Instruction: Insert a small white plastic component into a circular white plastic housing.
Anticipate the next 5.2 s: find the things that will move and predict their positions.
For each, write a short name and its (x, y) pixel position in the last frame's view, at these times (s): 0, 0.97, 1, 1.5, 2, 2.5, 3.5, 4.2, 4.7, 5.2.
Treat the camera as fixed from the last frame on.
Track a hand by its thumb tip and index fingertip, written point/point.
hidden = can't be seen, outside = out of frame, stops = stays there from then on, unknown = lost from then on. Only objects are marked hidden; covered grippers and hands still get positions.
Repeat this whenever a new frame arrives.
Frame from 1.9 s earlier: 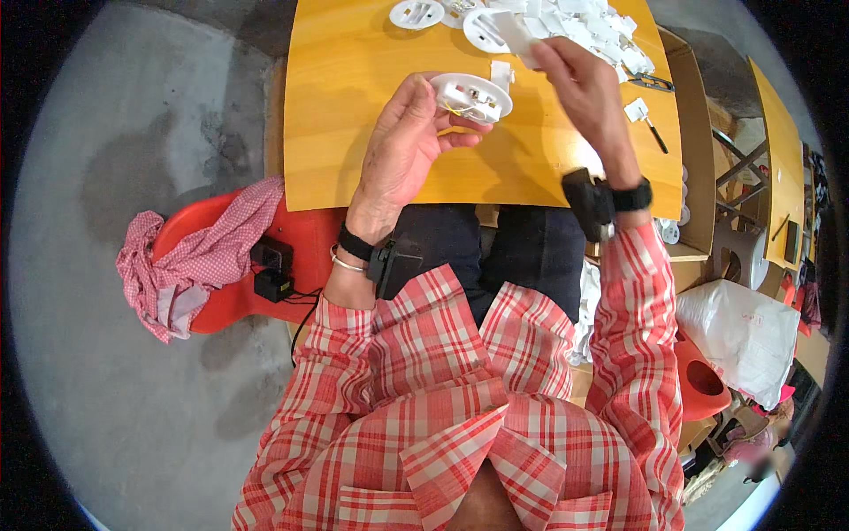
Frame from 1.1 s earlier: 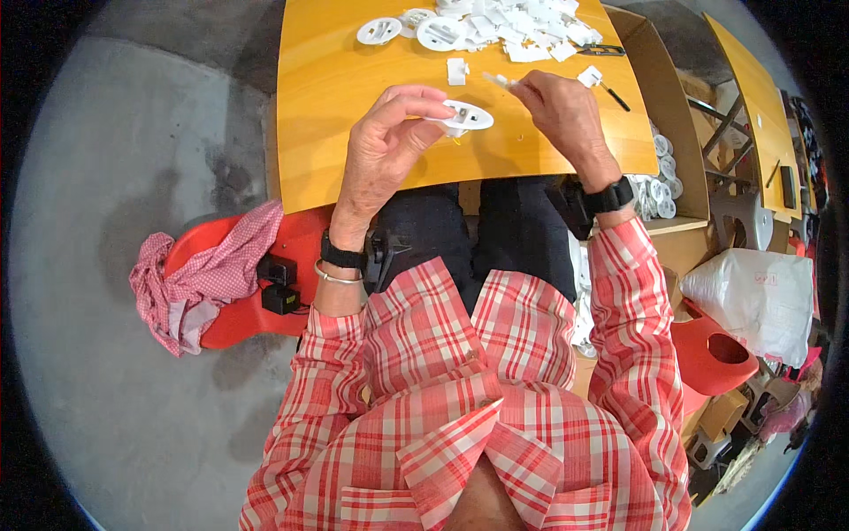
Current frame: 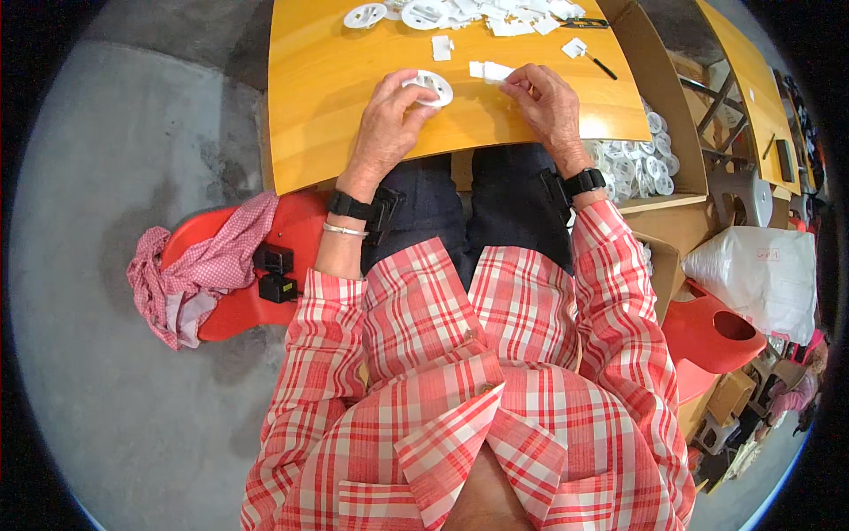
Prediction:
round white plastic housing: (427, 89) (399, 99) (399, 99) (399, 99) (399, 99) (399, 99) (402, 98) (454, 24) hidden hidden
small white plastic battery cover: (499, 73) (482, 72) (482, 72) (489, 88) (516, 71) (510, 84) (515, 83) (590, 6) hidden (530, 234)
small white plastic battery cover: (479, 70) (457, 65) (457, 65) (465, 70) (467, 72) (480, 57) stops
left hand: (432, 107)/(432, 92) (461, 68)/(471, 53) (462, 69)/(470, 53) (467, 75)/(483, 65) (465, 68)/(474, 61) (424, 55)/(409, 41) (411, 92)/(402, 90) (460, 54)/outside unknown
right hand: (506, 87)/(516, 85) (485, 88)/(493, 89) (485, 89)/(492, 89) (507, 84)/(500, 94) (530, 72)/(523, 84) (528, 83)/(521, 82) (518, 102)/(518, 68) (578, 29)/outside unknown

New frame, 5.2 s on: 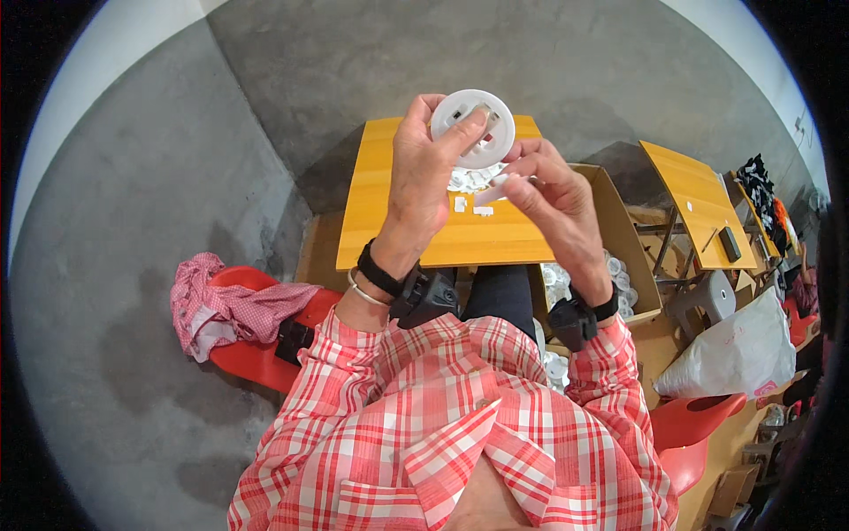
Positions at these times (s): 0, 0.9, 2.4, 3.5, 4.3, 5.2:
round white plastic housing: (472, 129) (513, 146) (421, 220) (448, 196) (456, 192) (481, 187)
small white plastic battery cover: (494, 192) (516, 134) hidden (505, 202) (483, 203) (504, 190)
left hand: (479, 110)/(462, 105) (478, 116)/(518, 120) (416, 214)/(424, 212) (443, 187)/(450, 181) (474, 189)/(459, 177) (483, 216)/(477, 174)
right hand: (508, 183)/(502, 182) (540, 129)/(531, 128) (457, 300)/(456, 294) (512, 205)/(503, 196) (515, 201)/(503, 194) (520, 185)/(524, 181)

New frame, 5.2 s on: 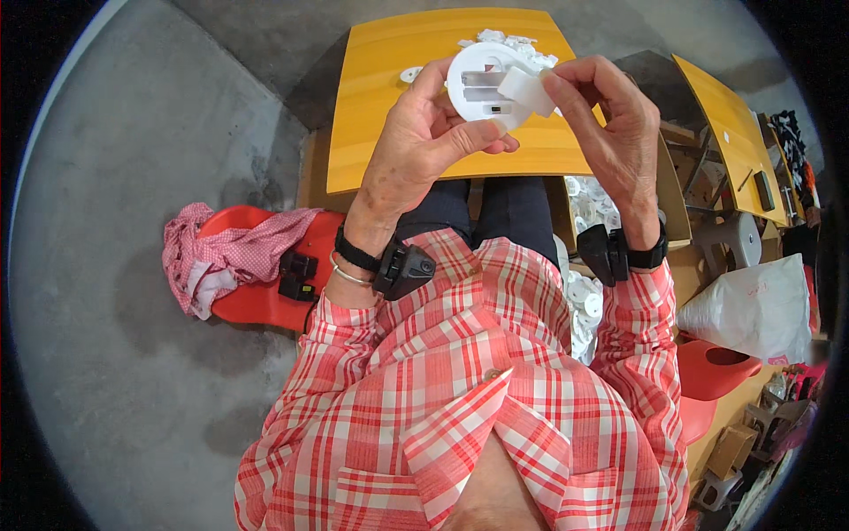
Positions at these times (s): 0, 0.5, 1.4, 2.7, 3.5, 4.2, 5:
round white plastic housing: (490, 86) (507, 102) (507, 98) (504, 103) (501, 116) (501, 130) hidden
small white plastic battery cover: (527, 90) (510, 98) (506, 100) (505, 103) (505, 112) (502, 131) hidden
left hand: (496, 128)/(486, 68) (511, 170)/(497, 77) (516, 165)/(498, 72) (498, 101)/(499, 77) (505, 100)/(494, 89) (496, 125)/(494, 107) (450, 141)/(449, 146)
right hand: (551, 84)/(556, 79) (541, 74)/(550, 58) (532, 85)/(549, 67) (531, 119)/(528, 85) (509, 131)/(519, 94) (520, 138)/(515, 119) (635, 322)/(631, 325)

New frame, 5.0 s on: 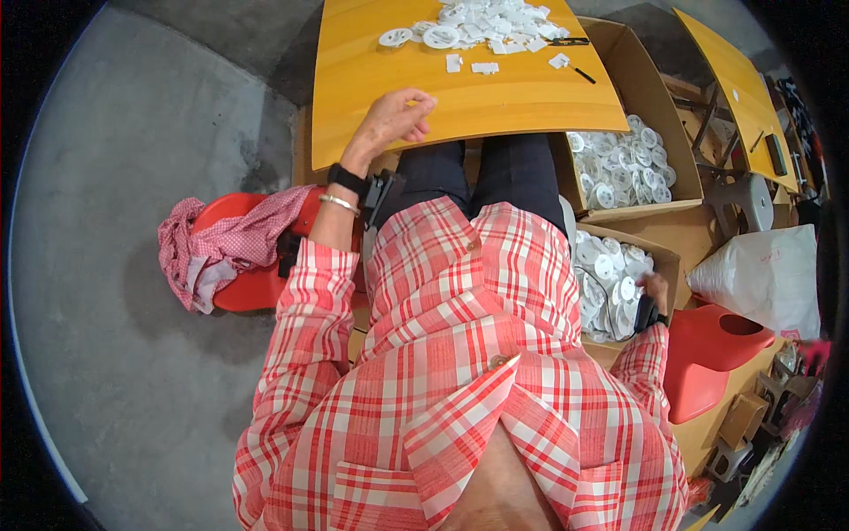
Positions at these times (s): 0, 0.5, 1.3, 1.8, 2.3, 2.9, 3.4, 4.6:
round white plastic housing: (442, 37) (427, 37) (442, 53) (436, 22) (471, 11) (507, 11) outside outside
small white plastic battery cover: (484, 68) (484, 68) (499, 93) (542, 44) (510, 7) (531, 4) outside outside
left hand: (432, 103)/(431, 107) (433, 43)/(414, 58) (437, 67)/(444, 65) (457, 58)/(433, 23) (474, 51)/outside (491, 62)/outside (495, 40)/outside (488, 27)/outside
right hand: (641, 277)/(637, 280) (643, 203)/(645, 199) (504, 104)/(505, 100) (554, 53)/(545, 48) (535, 19)/(524, 5) (563, 9)/outside outside outside

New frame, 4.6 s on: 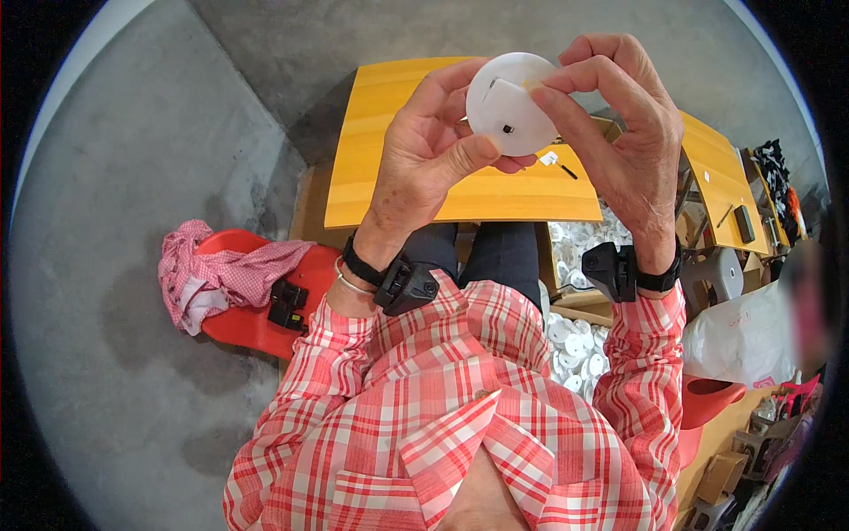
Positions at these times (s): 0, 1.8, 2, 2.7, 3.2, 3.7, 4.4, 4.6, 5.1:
round white plastic housing: (516, 104) (503, 122) (511, 125) (502, 131) (512, 138) (518, 143) (514, 157) (511, 161) (507, 198)
small white plastic battery cover: (517, 105) (508, 123) (517, 126) (507, 132) (519, 141) (523, 145) (513, 158) (511, 161) (507, 198)
left hand: (500, 143)/(489, 65) (505, 115)/(501, 89) (510, 112)/(508, 94) (493, 115)/(498, 107) (511, 127)/(506, 116) (513, 137)/(508, 124) (491, 123)/(509, 137) (515, 158)/(510, 141) (505, 192)/(506, 186)
right hand: (544, 100)/(556, 85) (529, 131)/(528, 121) (526, 126)/(530, 119) (535, 128)/(530, 116) (545, 141)/(537, 118) (541, 145)/(538, 127) (563, 153)/(526, 144) (528, 168)/(522, 150) (517, 206)/(516, 193)

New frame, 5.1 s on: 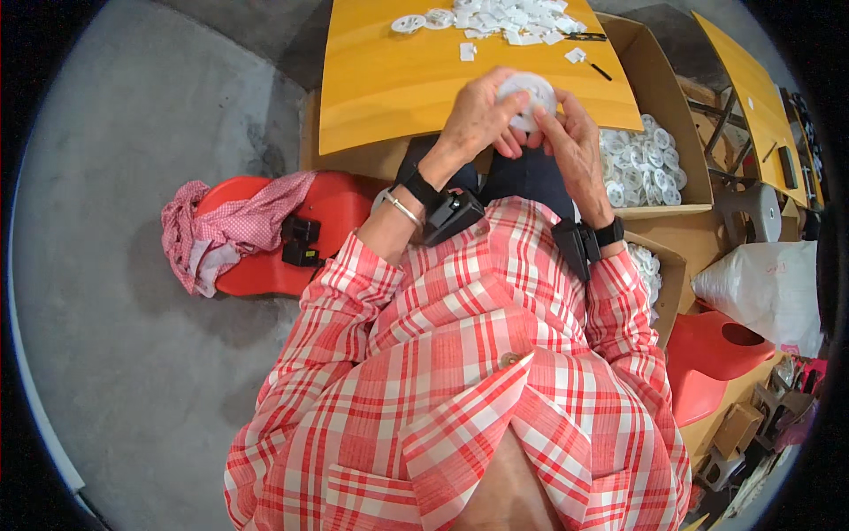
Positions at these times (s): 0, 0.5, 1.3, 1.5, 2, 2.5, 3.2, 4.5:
round white plastic housing: (527, 102) (683, 246) hidden hidden hidden hidden hidden hidden
round white plastic housing: (409, 24) (409, 24) (392, 28) (375, 42) (354, 36) (364, 21) (370, 43) outside
small white plastic battery cover: (467, 52) (467, 52) (467, 52) (467, 52) (465, 75) (478, 128) (511, 79) outside
left hand: (524, 96)/(524, 89) (412, 74)/(413, 78) (406, 35)/(388, 30) (395, 61)/(384, 61) (406, 88)/(409, 81) (437, 93)/(427, 57) (441, 87)/(443, 63) (506, 57)/outside
right hand: (539, 113)/(537, 97) (683, 255)/(679, 254) (667, 214)/(668, 209) (588, 130)/(589, 120) (490, 93)/(476, 72) (502, 165)/(496, 126) (531, 93)/(530, 86) outside

